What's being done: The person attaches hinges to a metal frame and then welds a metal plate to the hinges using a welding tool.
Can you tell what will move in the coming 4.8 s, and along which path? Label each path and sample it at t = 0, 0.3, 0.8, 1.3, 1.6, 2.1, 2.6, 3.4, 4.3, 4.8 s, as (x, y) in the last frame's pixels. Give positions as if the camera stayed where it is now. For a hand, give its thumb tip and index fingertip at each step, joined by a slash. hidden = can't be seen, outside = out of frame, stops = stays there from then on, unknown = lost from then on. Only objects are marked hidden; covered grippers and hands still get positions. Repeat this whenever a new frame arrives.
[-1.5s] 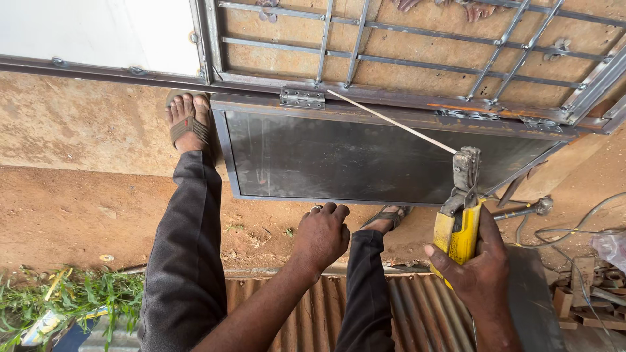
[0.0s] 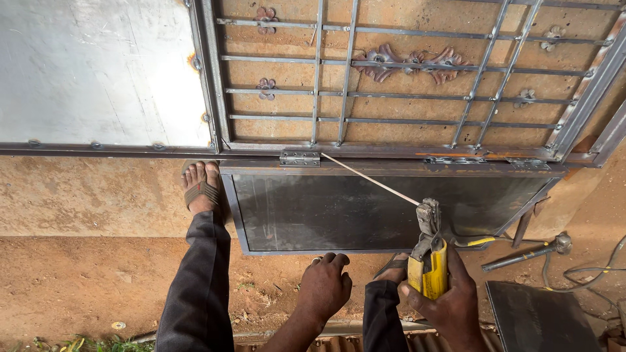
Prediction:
yellow electrode holder with welding rod: (429, 256) (435, 256) (435, 255) (458, 252) (453, 251) (433, 253) stops
right hand: (404, 285)/(425, 247) (407, 285)/(433, 244) (409, 285)/(435, 242) (449, 257)/(447, 246) (430, 274)/(446, 245) (409, 279)/(427, 241) (408, 283)/(430, 244) (412, 282)/(432, 246) (412, 281)/(435, 246) (410, 283)/(430, 248)

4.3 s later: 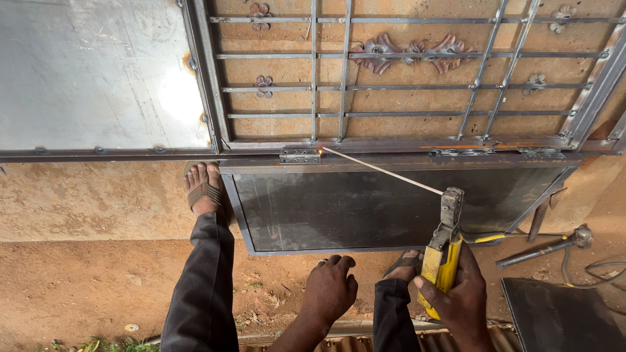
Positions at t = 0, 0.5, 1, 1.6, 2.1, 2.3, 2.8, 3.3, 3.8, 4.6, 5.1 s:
yellow electrode holder with welding rod: (445, 249) (442, 250) (442, 250) (438, 253) (352, 274) (323, 264) (316, 242) (323, 243) (299, 255) (299, 257) (310, 249)
left hand: (349, 278)/(349, 265) (349, 278)/(348, 265) (348, 278)/(348, 265) (354, 277)/(354, 263) (382, 272)/(394, 256) (339, 237)/(365, 238) (327, 252)/(348, 244) (336, 260)/(362, 257) (331, 263)/(355, 263) (326, 260)/(352, 257) (329, 266)/(358, 261)
right hand: (419, 278)/(441, 241) (416, 280)/(436, 244) (417, 281)/(436, 243) (406, 283)/(436, 242) (335, 308)/(358, 242) (314, 302)/(329, 235) (307, 279)/(322, 219) (312, 282)/(334, 222) (300, 294)/(307, 225) (300, 296)/(308, 227) (300, 287)/(325, 226)

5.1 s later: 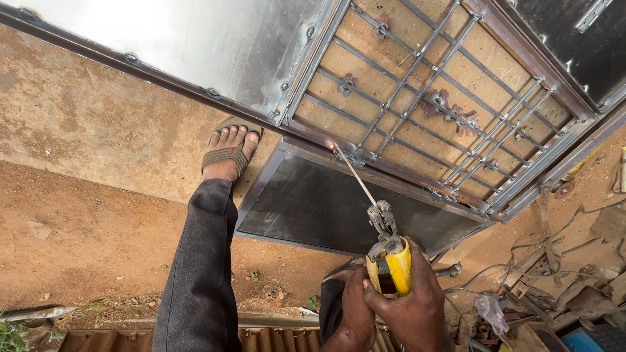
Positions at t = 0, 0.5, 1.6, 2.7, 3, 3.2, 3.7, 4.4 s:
yellow electrode holder with welding rod: (388, 254) (382, 255) (404, 275) (423, 269) (379, 281) (381, 275) (381, 275) (389, 269)
left hand: (361, 267)/(385, 268) (363, 267)/(386, 270) (364, 266)/(385, 272) (366, 268)/(387, 279) (372, 273)/(387, 274) (377, 278)/(387, 276) (372, 275)/(386, 274) (389, 281)/(388, 272)
right hand: (366, 284)/(412, 239) (363, 286)/(403, 235) (377, 304)/(423, 257) (393, 290)/(419, 261) (369, 312)/(399, 255) (371, 308)/(408, 255) (371, 311)/(405, 256) (371, 305)/(413, 251)

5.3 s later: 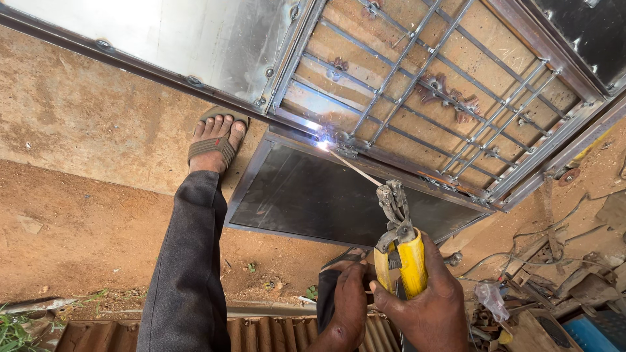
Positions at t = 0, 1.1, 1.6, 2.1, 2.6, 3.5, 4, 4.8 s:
yellow electrode holder with welding rod: (399, 246) (437, 271) (430, 271) (432, 272) (433, 271) (440, 267) (437, 272) (497, 284)
left hand: (360, 263)/(380, 272) (395, 296)/(405, 296) (397, 295)/(403, 295) (397, 299)/(405, 296) (398, 300)/(405, 301) (394, 306)/(400, 309) (371, 292)/(378, 298) (354, 290)/(356, 301)
right hand: (373, 285)/(413, 224) (410, 291)/(435, 261) (407, 290)/(428, 261) (410, 291)/(427, 263) (413, 290)/(425, 266) (421, 287)/(432, 260) (408, 289)/(445, 262) (468, 284)/(506, 281)

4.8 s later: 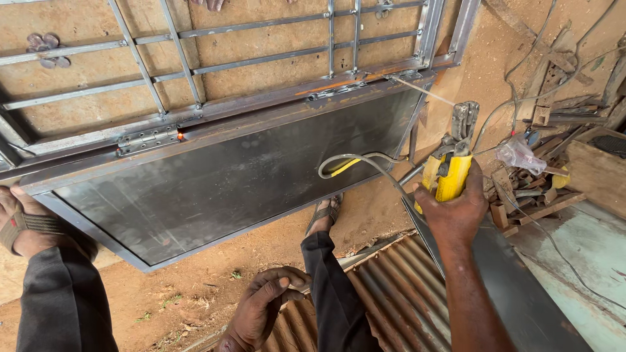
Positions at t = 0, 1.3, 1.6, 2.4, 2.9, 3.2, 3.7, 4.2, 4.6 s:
yellow electrode holder with welding rod: (450, 164) (447, 168) (444, 168) (433, 156) (428, 150) (416, 144) (420, 144) (416, 143) (416, 141)
right hand: (417, 185)/(459, 154) (418, 188)/(453, 163) (415, 187)/(451, 161) (401, 185)/(446, 154) (399, 173)/(439, 145) (391, 167)/(427, 140) (393, 166)/(430, 141) (389, 166)/(429, 137) (389, 166)/(430, 135)

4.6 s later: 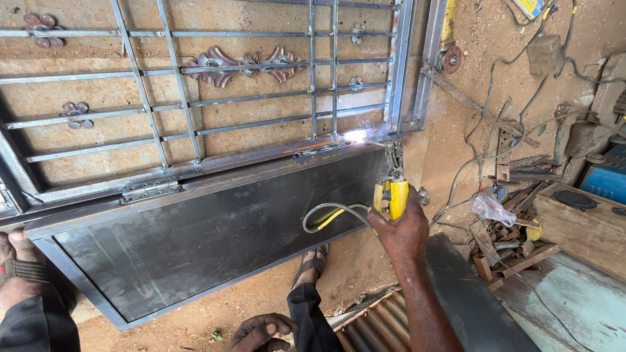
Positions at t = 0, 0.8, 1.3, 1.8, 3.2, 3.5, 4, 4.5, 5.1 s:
yellow electrode holder with welding rod: (392, 191) (514, 330) (540, 302) outside (467, 142) (456, 147) stops
left hand: (269, 320)/(283, 326) outside outside outside (303, 216)/(293, 231) (293, 215)/(290, 222) (291, 218)/(290, 223) (297, 215)/(293, 223) (298, 215)/(295, 221)
right hand: (371, 212)/(404, 185) (488, 331)/(536, 326) (520, 311)/(541, 295) outside (467, 158)/(455, 139) (458, 165)/(450, 142) (456, 168)/(445, 144) stops

